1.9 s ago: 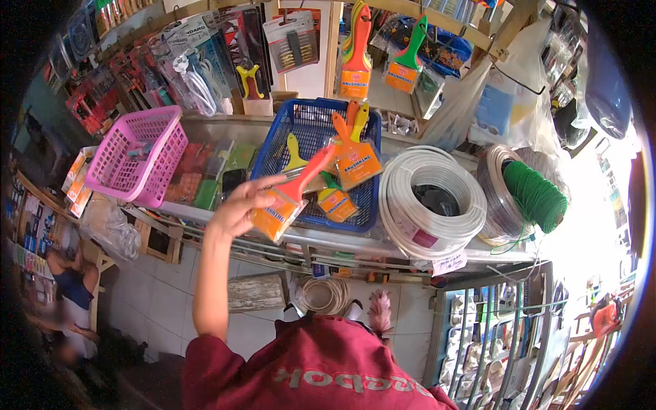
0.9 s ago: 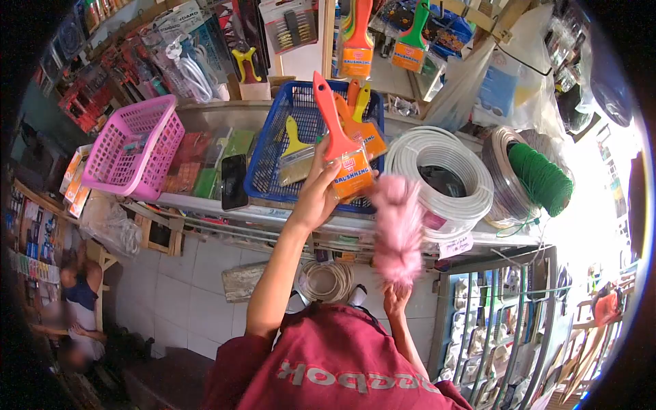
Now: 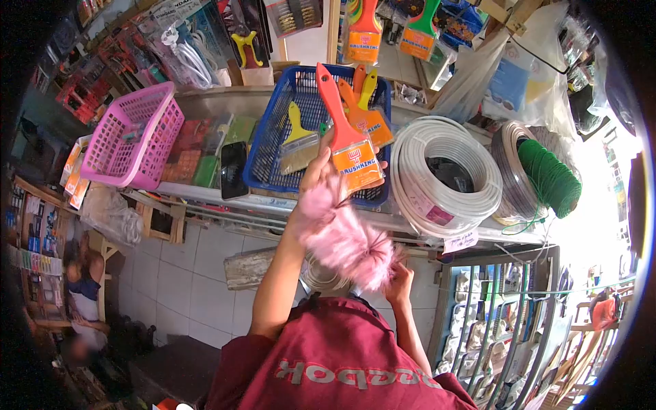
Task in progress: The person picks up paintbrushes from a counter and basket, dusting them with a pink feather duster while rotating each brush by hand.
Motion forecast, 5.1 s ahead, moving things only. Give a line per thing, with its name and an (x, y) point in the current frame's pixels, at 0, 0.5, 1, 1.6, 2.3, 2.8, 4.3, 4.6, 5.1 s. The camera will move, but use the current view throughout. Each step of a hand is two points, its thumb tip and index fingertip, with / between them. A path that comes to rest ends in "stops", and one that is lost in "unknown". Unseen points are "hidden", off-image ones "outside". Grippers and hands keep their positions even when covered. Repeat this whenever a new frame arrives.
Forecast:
red-handled paintbrush in orange sleeve: (346, 136) (344, 137) (354, 141) (354, 136) (362, 138) (366, 129) (368, 150) (373, 150) (377, 189)
pink feather duster: (346, 238) (381, 218) (396, 208) (379, 202) (395, 189) (392, 185) (398, 171) (402, 177) (401, 224)
left hand: (326, 149)/(350, 125) (327, 146)/(349, 121) (332, 148)/(353, 126) (331, 149)/(355, 130) (343, 154)/(370, 139) (351, 162)/(372, 147) (362, 168)/(373, 154) (364, 165)/(374, 147) (381, 211)/(376, 185)
right hand: (386, 271)/(388, 270) (390, 273)/(389, 275) (389, 271)/(391, 272) (389, 262)/(390, 266) (390, 256)/(392, 257) (391, 249)/(394, 253) (401, 245)/(399, 248) (398, 254)/(399, 253) (409, 282)/(408, 277)

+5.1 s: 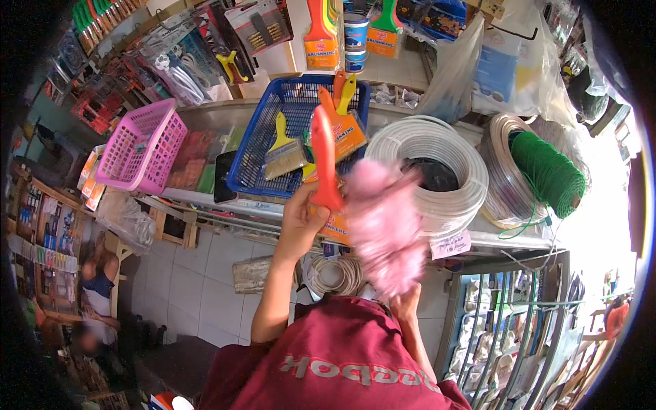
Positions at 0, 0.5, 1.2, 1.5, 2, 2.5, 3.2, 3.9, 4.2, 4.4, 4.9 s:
red-handled paintbrush in orange sleeve: (327, 189) (354, 193) (330, 212) (296, 208) (299, 189) (293, 200) (310, 192) (315, 205) stops
pink feather duster: (384, 228) (376, 248) (370, 256) (368, 228) (358, 234) (371, 234) (363, 243) (393, 235) (389, 237) (412, 228) (396, 231)
left hand: (329, 209)/(328, 185) (357, 227)/(351, 199) (321, 210)/(327, 200) (278, 200)/(296, 197) (282, 198)/(298, 184) (288, 204)/(296, 203) (312, 204)/(306, 209) (315, 210)/(307, 209) (314, 210)/(309, 212) (314, 210)/(308, 212) (306, 203)/(314, 213)
right hand: (392, 288)/(392, 282) (417, 280)/(418, 278) (420, 281)/(419, 282) (398, 280)/(401, 280) (378, 288)/(380, 290) (381, 285)/(384, 286) (390, 285)/(391, 279) (399, 283)/(398, 284) (403, 282)/(404, 280) (401, 289)/(400, 285) (395, 283)/(399, 292)

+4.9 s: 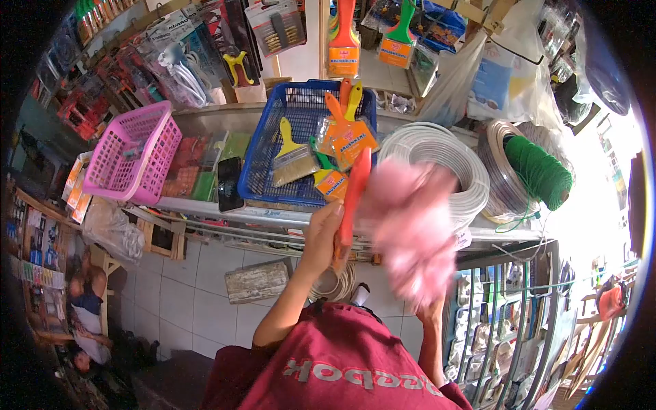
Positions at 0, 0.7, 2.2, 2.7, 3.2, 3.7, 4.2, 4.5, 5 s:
red-handled paintbrush in orange sleeve: (348, 213) (325, 216) (335, 230) (339, 229) (339, 227) (318, 212) (317, 227) (314, 243) (319, 249)
pink feather duster: (411, 231) (386, 237) (398, 230) (404, 220) (411, 213) (414, 214) (385, 236) (377, 259) (378, 261)
left hand: (338, 208)/(345, 218) (307, 204)/(348, 193) (325, 230)/(353, 200) (323, 235)/(359, 222) (322, 234)/(357, 217) (325, 217)/(339, 200) (314, 221)/(322, 182) (307, 247)/(334, 206) (306, 251)/(337, 222)
right hand: (414, 280)/(418, 287) (411, 294)/(413, 297) (413, 286)/(418, 292) (421, 279)/(424, 278) (416, 285)/(423, 272) (426, 274)/(426, 279) (416, 295)/(420, 294) (420, 304)/(425, 304) (422, 300)/(425, 297)

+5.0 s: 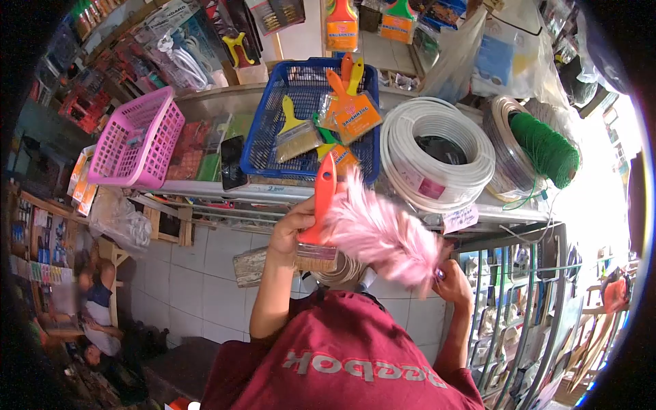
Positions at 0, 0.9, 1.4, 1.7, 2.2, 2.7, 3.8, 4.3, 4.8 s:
red-handled paintbrush in orange sleeve: (321, 219) (260, 189) (243, 192) (233, 195) (232, 192) (247, 186) (290, 151) (299, 155) (307, 158)
pink feather duster: (383, 236) (329, 252) (325, 245) (339, 221) (351, 214) (360, 213) (352, 225) (355, 237) (363, 237)
left hand: (307, 220)/(339, 192) (245, 184)/(239, 149) (228, 188)/(217, 153) (217, 191)/(207, 157) (215, 190)/(204, 153) (230, 183)/(221, 144) (278, 141)/(276, 132) (288, 146)/(299, 118) (293, 149)/(302, 120)
right hand: (428, 276)/(432, 274) (387, 262)/(387, 265) (381, 256)/(383, 256) (380, 255)/(384, 256) (395, 253)/(396, 254) (396, 252)/(397, 253) (395, 282)/(403, 275) (403, 292)/(409, 280) (420, 286)/(427, 270)

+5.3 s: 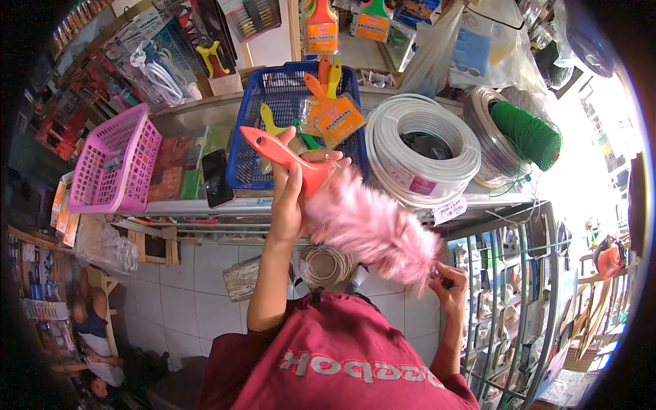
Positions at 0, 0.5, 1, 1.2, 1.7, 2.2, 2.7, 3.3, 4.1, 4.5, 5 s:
red-handled paintbrush in orange sleeve: (305, 170) (301, 173) (298, 167) (296, 179) (289, 195) (285, 192) (274, 169) (277, 164) (309, 143) (386, 37) (390, 35)
pink feather duster: (373, 230) (367, 240) (381, 221) (372, 212) (359, 205) (361, 204) (347, 230) (378, 179) (358, 223) (353, 250) (383, 262)
left hand: (291, 159)/(293, 128) (284, 163)/(288, 130) (281, 166)/(261, 150) (301, 189)/(275, 184) (304, 196)/(278, 201) (300, 191)/(274, 195) (269, 175)/(252, 173) (264, 171)/(259, 167) (313, 135)/(290, 109) (420, 8)/outside (408, 8)/(392, 6)
right hand: (426, 282)/(432, 266) (428, 285)/(433, 267) (431, 271)/(438, 256) (420, 276)/(427, 262) (424, 256)/(429, 242) (424, 251)/(426, 233) (416, 260)/(416, 245) (416, 245)/(418, 233) (418, 267)/(412, 259) (395, 273)/(394, 265) (415, 280)/(412, 280)

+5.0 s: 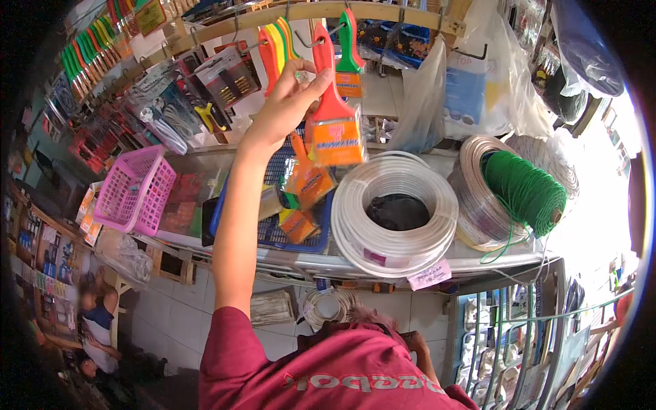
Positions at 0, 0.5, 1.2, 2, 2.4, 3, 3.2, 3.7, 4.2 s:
red-handled paintbrush in orange sleeve: (331, 102) (343, 67) stops
pink feather duster: (371, 317) (390, 305) (390, 311) (355, 313) (335, 309) (339, 282) (323, 291) (337, 280) (324, 292)
yellow-handled paintbrush in orange sleeve: (266, 195) (264, 192) (261, 189) (264, 193) (256, 213) (278, 255) (290, 256) (282, 262) (302, 260)
left hand: (327, 74)/(321, 71) (349, 50)/(330, 55) (280, 221)/(291, 204) (254, 201)/(253, 187) (244, 233)/(250, 219) (264, 286)/(274, 270) (270, 291)/(280, 276) (271, 290)/(281, 275) (277, 290)/(283, 274)
right hand: (400, 338)/(399, 337) (420, 332)/(419, 331) (409, 332)/(410, 326) (376, 346)/(380, 339) (374, 343)/(375, 339) (389, 321)/(393, 321) (381, 324)/(389, 318) (390, 319)/(398, 315) (390, 321)/(398, 314)

